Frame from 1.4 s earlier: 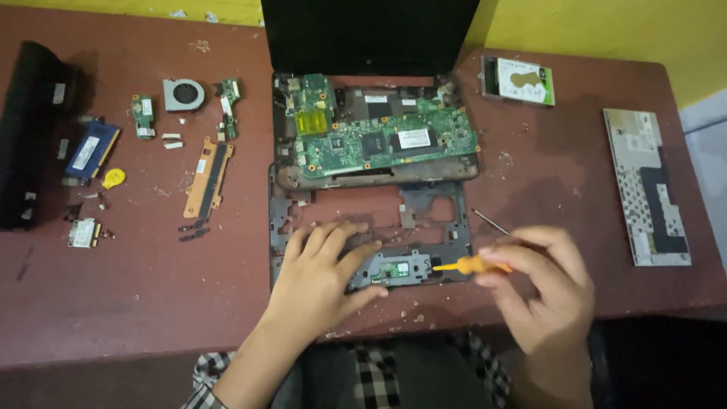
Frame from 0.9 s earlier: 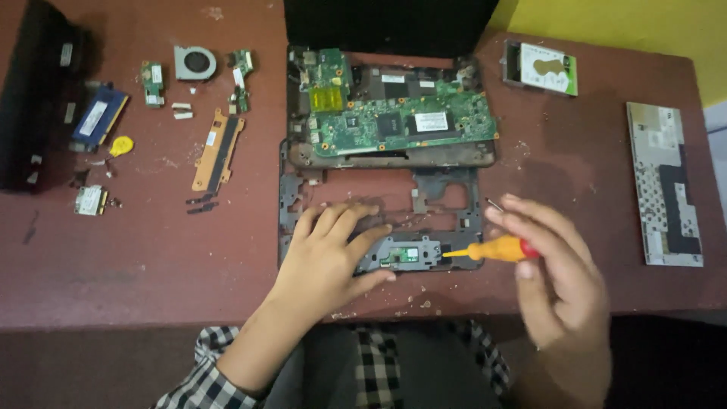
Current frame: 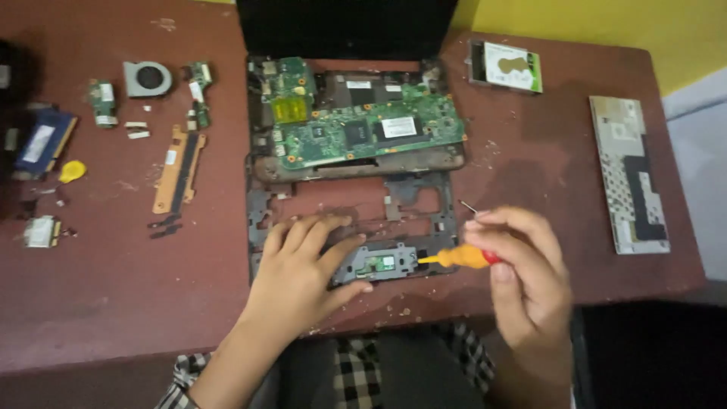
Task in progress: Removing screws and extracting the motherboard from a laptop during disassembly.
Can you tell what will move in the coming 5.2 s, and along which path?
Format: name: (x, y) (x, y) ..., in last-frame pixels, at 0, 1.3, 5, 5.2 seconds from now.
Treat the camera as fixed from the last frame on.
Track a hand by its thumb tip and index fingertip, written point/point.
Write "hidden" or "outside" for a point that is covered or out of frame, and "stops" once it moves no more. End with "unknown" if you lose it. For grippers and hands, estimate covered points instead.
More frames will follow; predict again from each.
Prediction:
orange screwdriver: (460, 257) (602, 219) (434, 230) (434, 230)
black laptop palmrest frame: (352, 227) (364, 236) (614, 169) (614, 169)
left hand: (367, 286)/(358, 237) (360, 320)/(359, 266) (372, 285)/(367, 265) (369, 290)/(367, 262)
right hand: (496, 263)/(467, 235) (622, 233)/(608, 232) unknown

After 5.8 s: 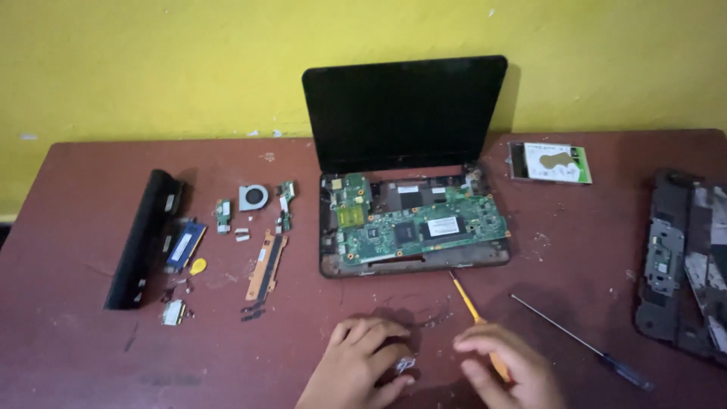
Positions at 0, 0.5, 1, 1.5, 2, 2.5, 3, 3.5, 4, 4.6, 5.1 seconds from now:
green motherboard: (409, 228) (399, 231) (396, 239) (413, 223) (457, 184) (461, 181) (439, 200) (452, 202) (513, 191) (457, 215) (468, 206)
left hand: (413, 377)/(410, 353) (369, 276)/(361, 257) (356, 254)/(341, 223) (356, 257)/(329, 211) (362, 271)/(352, 235) (358, 243)/(336, 219) (363, 266)/(339, 217) (370, 270)/(340, 222) (366, 266)/(338, 222) (361, 264)/(348, 243) (369, 283)/(348, 239)
right hand: (469, 357)/(460, 346) (442, 256)/(443, 203) (426, 267)/(426, 228) (435, 251)/(454, 226) (466, 224)/(505, 211) (476, 221)/(518, 212) (463, 238)/(498, 222) (497, 247)/(504, 207) (539, 208)/(504, 178) (463, 231)/(491, 240) (486, 225)/(493, 228)

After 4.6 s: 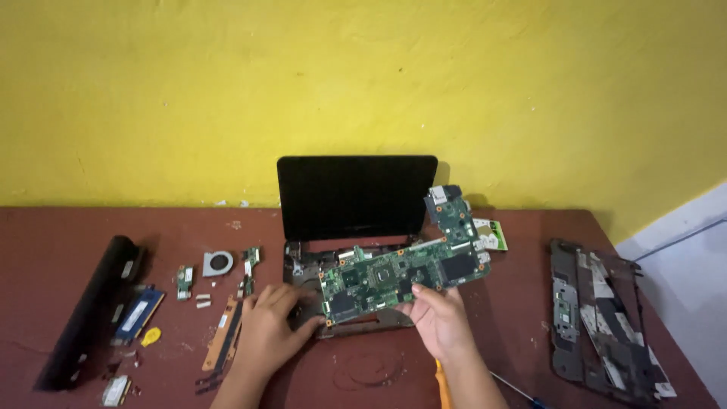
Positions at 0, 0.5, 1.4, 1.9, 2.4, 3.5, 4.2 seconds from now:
green motherboard: (407, 273) (418, 264) outside (522, 356) (500, 388) (570, 389) (543, 392)
open black laptop chassis with screen: (353, 241) (357, 239) (354, 244) (352, 247) (348, 270) (334, 304) (337, 305)
left hand: (323, 320)/(312, 300) (330, 339)/(310, 297) (345, 359)/(339, 308) (345, 360)/(340, 332) (339, 403)/(331, 372) outside/(304, 399) (331, 379)/(295, 376)
right hand: (412, 286)/(435, 294) (430, 280)/(436, 282) outside/(443, 391) (533, 368)/(521, 333) (518, 378)/(494, 355) (605, 371)/(578, 342) (556, 386)/(559, 382)

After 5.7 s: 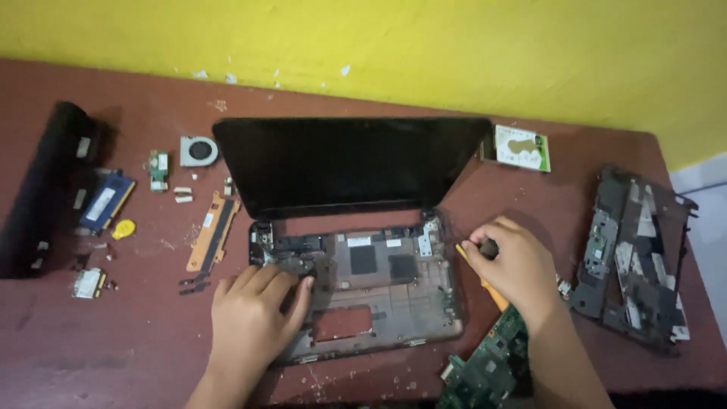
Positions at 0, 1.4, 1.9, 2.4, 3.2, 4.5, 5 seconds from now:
green motherboard: (502, 354) (508, 313) (466, 355) (370, 306) (373, 298) (372, 303) (373, 304)
open black laptop chassis with screen: (345, 216) (362, 203) stops
left hand: (307, 275)/(292, 291) (331, 284)/(323, 258) (332, 275)/(328, 252) (315, 267)/(318, 261) (307, 256)/(311, 259) (310, 268)/(345, 256) (318, 262)/(341, 260)
right hand: (468, 241)/(472, 247) (500, 348)/(497, 289) (449, 400)/(448, 333) (366, 337)/(352, 284) (358, 338)/(363, 282) (361, 339)/(366, 291) (362, 338)/(367, 294)

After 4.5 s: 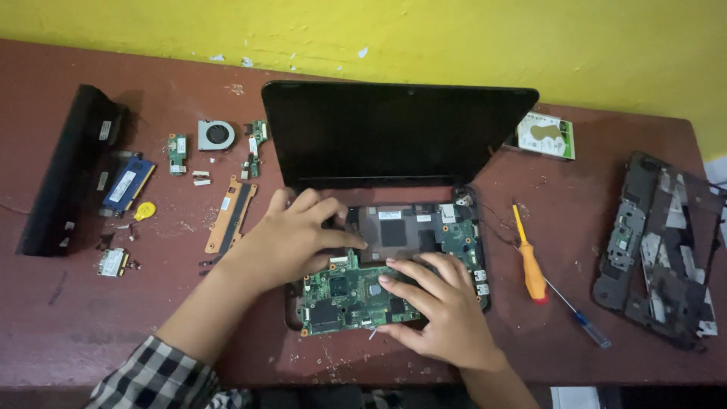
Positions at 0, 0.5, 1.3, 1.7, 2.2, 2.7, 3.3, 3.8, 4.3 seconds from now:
left hand: (325, 255)/(361, 244) (334, 249)/(357, 247) (344, 240)/(363, 235) (313, 263)/(306, 247) (304, 255)/(302, 259) (327, 333)/(314, 267) (334, 324)/(317, 263) (340, 322)/(321, 262) (347, 333)/(323, 267)
right hand: (376, 326)/(382, 280) (377, 326)/(383, 282) (378, 327)/(385, 283) (382, 324)/(385, 281) (382, 322)/(377, 286) (381, 318)/(374, 280) (367, 326)/(378, 256) (372, 326)/(389, 257) (373, 326)/(392, 263)

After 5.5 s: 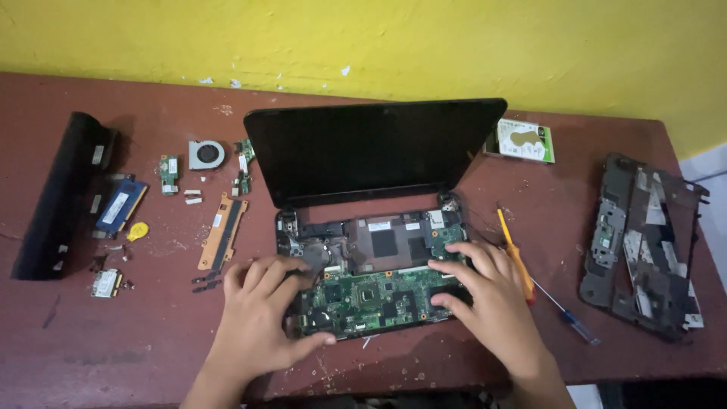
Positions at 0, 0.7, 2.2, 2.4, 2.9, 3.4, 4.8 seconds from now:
left hand: (337, 337)/(308, 288) (334, 335)/(313, 277) (335, 327)/(317, 281) (337, 333)/(317, 278) (342, 340)/(322, 293) (326, 333)/(302, 310) (188, 307)/(173, 282)
right hand: (432, 297)/(431, 264) (445, 303)/(429, 263) (418, 234)/(436, 214) (432, 234)/(437, 215) (447, 290)/(458, 248) (395, 343)/(398, 300) (554, 313)/(555, 278)

